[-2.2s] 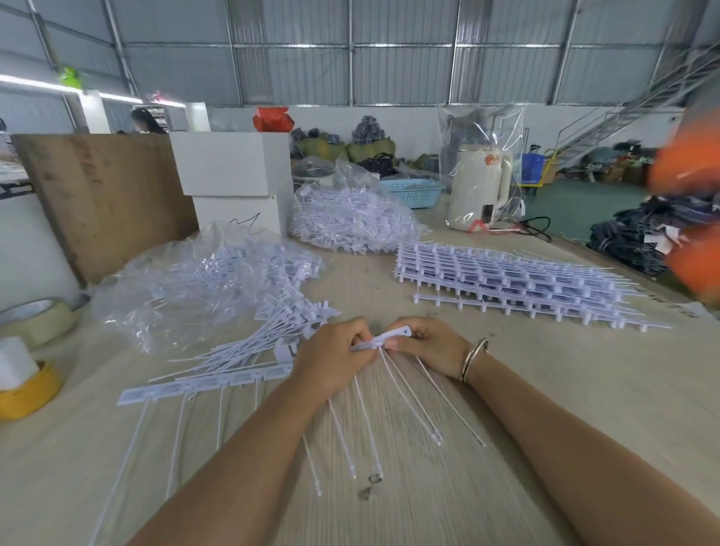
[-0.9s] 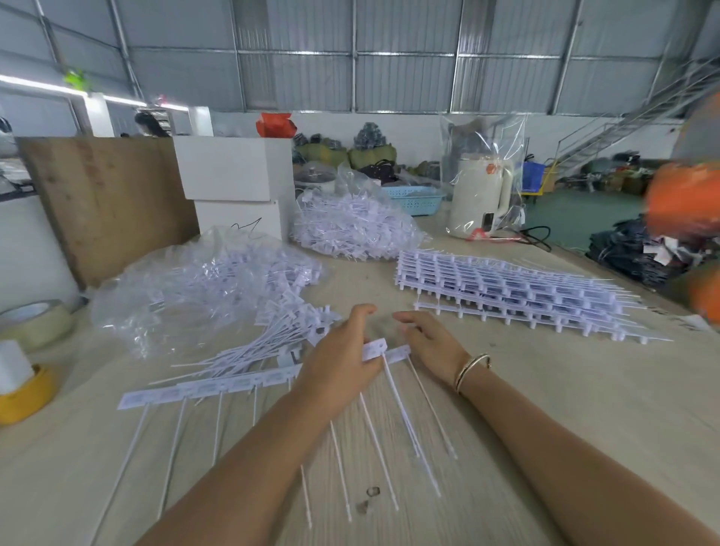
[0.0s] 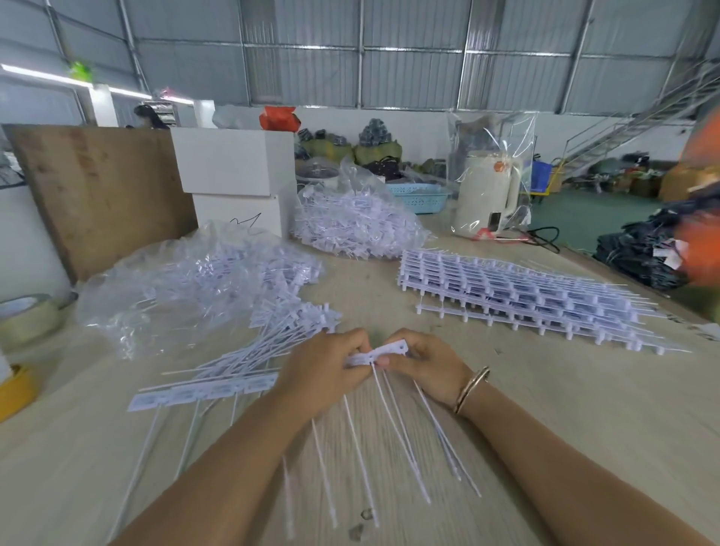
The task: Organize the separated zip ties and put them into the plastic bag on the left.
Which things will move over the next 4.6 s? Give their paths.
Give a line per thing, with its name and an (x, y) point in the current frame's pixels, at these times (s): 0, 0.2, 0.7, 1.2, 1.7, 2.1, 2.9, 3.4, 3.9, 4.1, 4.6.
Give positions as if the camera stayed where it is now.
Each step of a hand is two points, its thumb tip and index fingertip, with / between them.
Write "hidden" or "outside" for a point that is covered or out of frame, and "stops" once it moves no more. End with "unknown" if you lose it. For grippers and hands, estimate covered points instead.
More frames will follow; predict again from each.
row of white zip ties: (270, 383) (258, 389) (271, 387) (262, 381) (294, 362) (294, 366) (282, 369) (280, 361) (312, 356) (316, 358) (316, 360)
left hand: (377, 363)/(366, 363) (381, 364)/(370, 366) (394, 349)/(382, 350) (376, 358)/(373, 321) (371, 350)/(376, 323) (374, 352)/(364, 347) (373, 348)/(365, 358) (367, 353)/(368, 344) (363, 351)/(372, 327) (371, 349)/(365, 343) (375, 352)/(379, 350)
right hand: (376, 357)/(370, 356) (377, 354)/(375, 357) (385, 342)/(383, 349) (384, 340)/(388, 327) (400, 328)/(396, 337) (383, 341)/(379, 345) (384, 337)/(384, 347) (395, 321)/(389, 332) (394, 329)/(398, 345) (382, 336)/(391, 355) (380, 344)/(379, 349)

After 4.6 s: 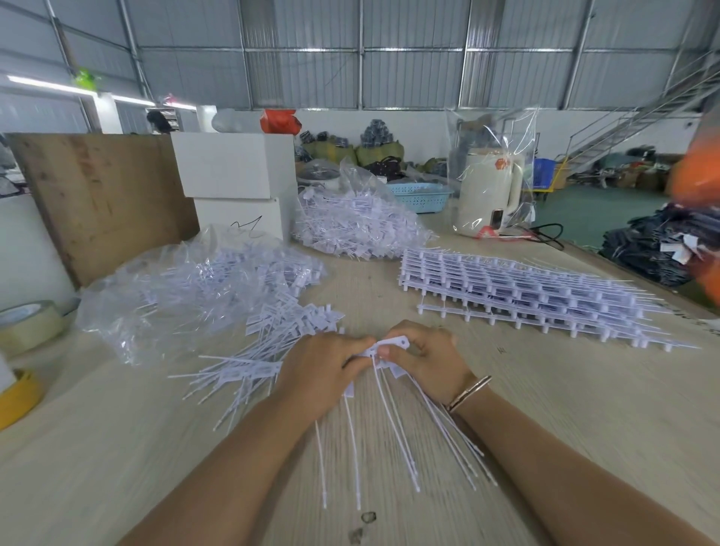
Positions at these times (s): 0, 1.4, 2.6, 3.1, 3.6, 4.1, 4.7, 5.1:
row of white zip ties: (315, 362) (332, 352) (316, 350) (316, 358) (353, 348) (353, 350) (339, 353) (345, 347)
left hand: (374, 353)/(378, 351) (369, 350)/(373, 332) (365, 332)/(362, 334) (372, 350)/(372, 302) (367, 345)/(367, 324) (367, 344)/(372, 331) (367, 332)/(374, 324) (364, 344)/(369, 313)
right hand: (379, 345)/(378, 350) (393, 332)/(393, 343) (417, 314)/(414, 314) (369, 336)/(366, 341) (388, 330)/(392, 344) (380, 339)/(376, 341) (404, 319)/(398, 324) (393, 324)/(395, 317)

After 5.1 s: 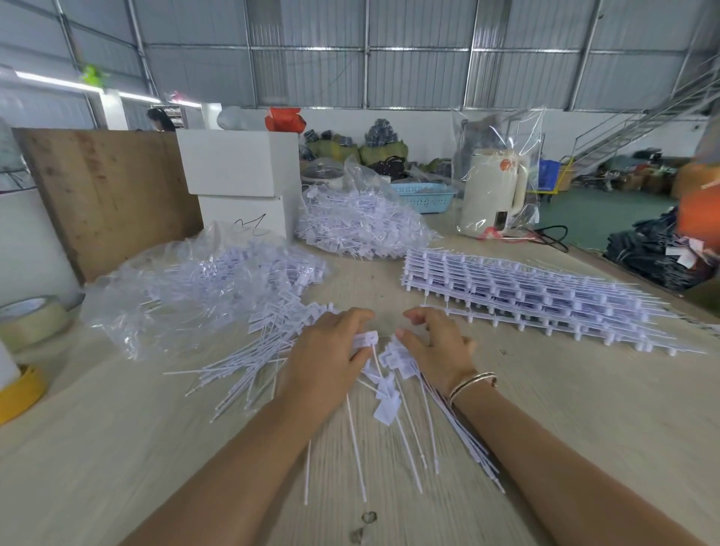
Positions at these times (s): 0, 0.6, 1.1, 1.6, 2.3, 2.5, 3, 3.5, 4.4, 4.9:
row of white zip ties: (349, 347) (380, 336) (397, 322) (393, 308) (461, 287) (425, 294) (385, 336) (384, 332) (382, 344) (358, 348)
left hand: (367, 344)/(373, 313) (376, 340)/(364, 325) (362, 357)/(371, 336) (355, 339)/(350, 345) (306, 310)/(304, 317) (282, 319)/(276, 323) (352, 334)/(365, 320) (303, 344)/(312, 317) (384, 352)/(377, 353) (367, 352)/(368, 345)
right hand: (397, 324)/(398, 317) (407, 322)/(401, 333) (434, 314)/(427, 322) (441, 310)/(427, 322) (496, 311)/(474, 312) (466, 306)/(449, 316) (412, 320)/(411, 337) (423, 317)/(423, 337) (387, 341)/(380, 349) (417, 314)/(413, 316)

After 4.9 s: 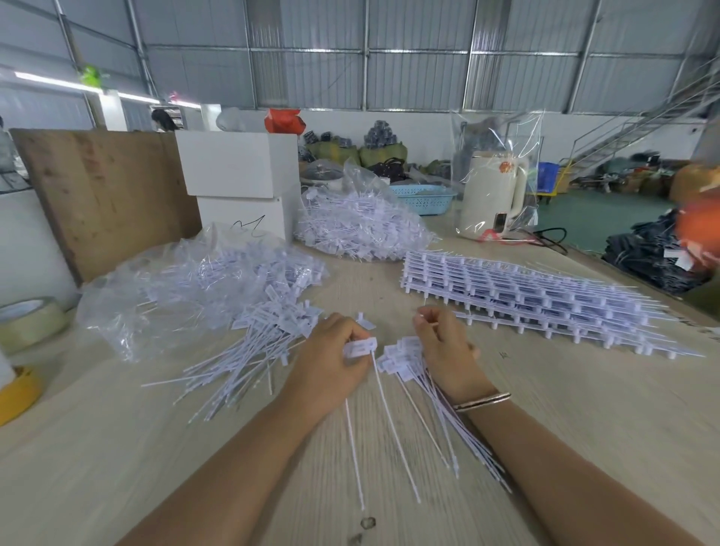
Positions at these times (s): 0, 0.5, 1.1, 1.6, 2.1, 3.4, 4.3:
row of white zip ties: (356, 350) (373, 347) (383, 342) (383, 341) hidden hidden hidden
bunch of separated white zip ties: (420, 383) (420, 383) (420, 383) (420, 383) (420, 383) (372, 362) (290, 317)
left hand: (365, 354)/(366, 347) (361, 368)/(384, 330) (374, 352)/(379, 336) (367, 343)/(382, 336) (366, 356)/(385, 314) (395, 376)/(357, 344) (277, 331)/(269, 306)
right hand: (415, 316)/(411, 318) (389, 338)/(377, 338) (383, 339)/(384, 344) (388, 335)/(383, 341) (408, 319)/(400, 307) (391, 373)/(373, 364) (432, 353)/(407, 345)

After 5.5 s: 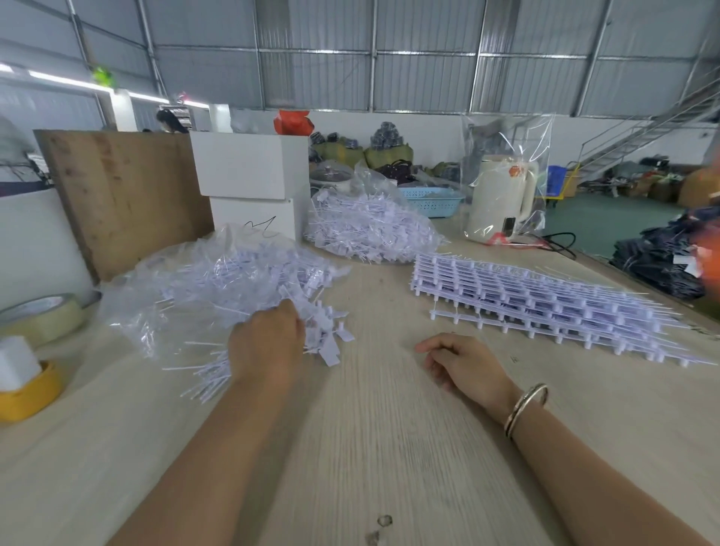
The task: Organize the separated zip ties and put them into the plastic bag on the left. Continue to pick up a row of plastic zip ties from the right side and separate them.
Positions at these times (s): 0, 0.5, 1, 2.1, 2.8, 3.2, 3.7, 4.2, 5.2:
row of white zip ties: (558, 337) (558, 337) (545, 337) (462, 340) (400, 428) (414, 428) (335, 398) (293, 353) (290, 376)
left hand: (291, 314)/(286, 320) (360, 339)/(356, 337) (463, 352)/(470, 352) (374, 304)/(390, 315) (318, 269)/(313, 276) (397, 321)/(396, 301) (418, 298)/(411, 308) (405, 339)/(396, 329) (398, 353)/(407, 348)
right hand: (438, 351)/(415, 352) (451, 341)/(429, 340) (458, 329)/(457, 313) (477, 325)/(472, 342) (475, 321)/(461, 330) (417, 305)/(408, 278) (437, 264)/(443, 283) (433, 322)/(445, 344) (417, 352)/(410, 354)

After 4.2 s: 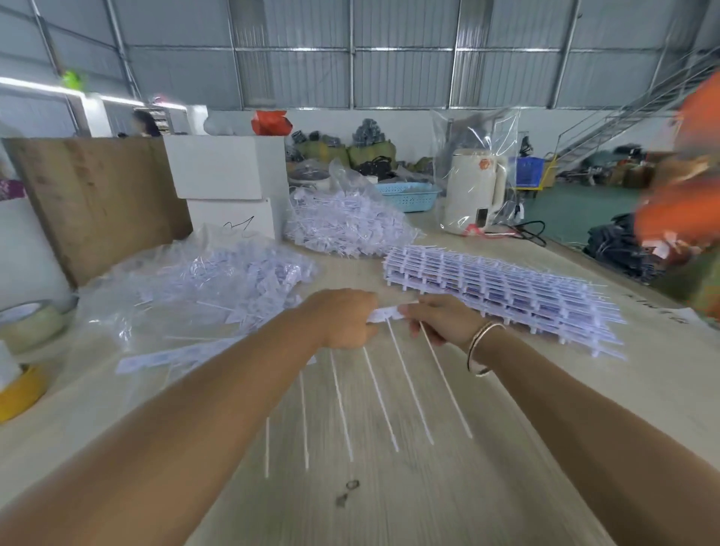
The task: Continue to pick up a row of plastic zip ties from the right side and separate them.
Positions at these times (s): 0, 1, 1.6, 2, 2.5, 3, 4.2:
row of white zip ties: (264, 341) (262, 362) (258, 359) (253, 362) (259, 361) (241, 364) (271, 357)
left hand: (374, 324)/(364, 316) (367, 337)/(376, 333) (379, 344)/(372, 316) (361, 345)/(361, 335) (365, 341)/(368, 336) (360, 344)/(357, 320) (361, 347)/(362, 336)
right hand: (400, 307)/(410, 327) (386, 336)/(378, 338) (379, 327)/(379, 340) (363, 334)/(369, 349) (368, 332)/(363, 338) (384, 329)/(389, 327) (363, 337)/(362, 340)

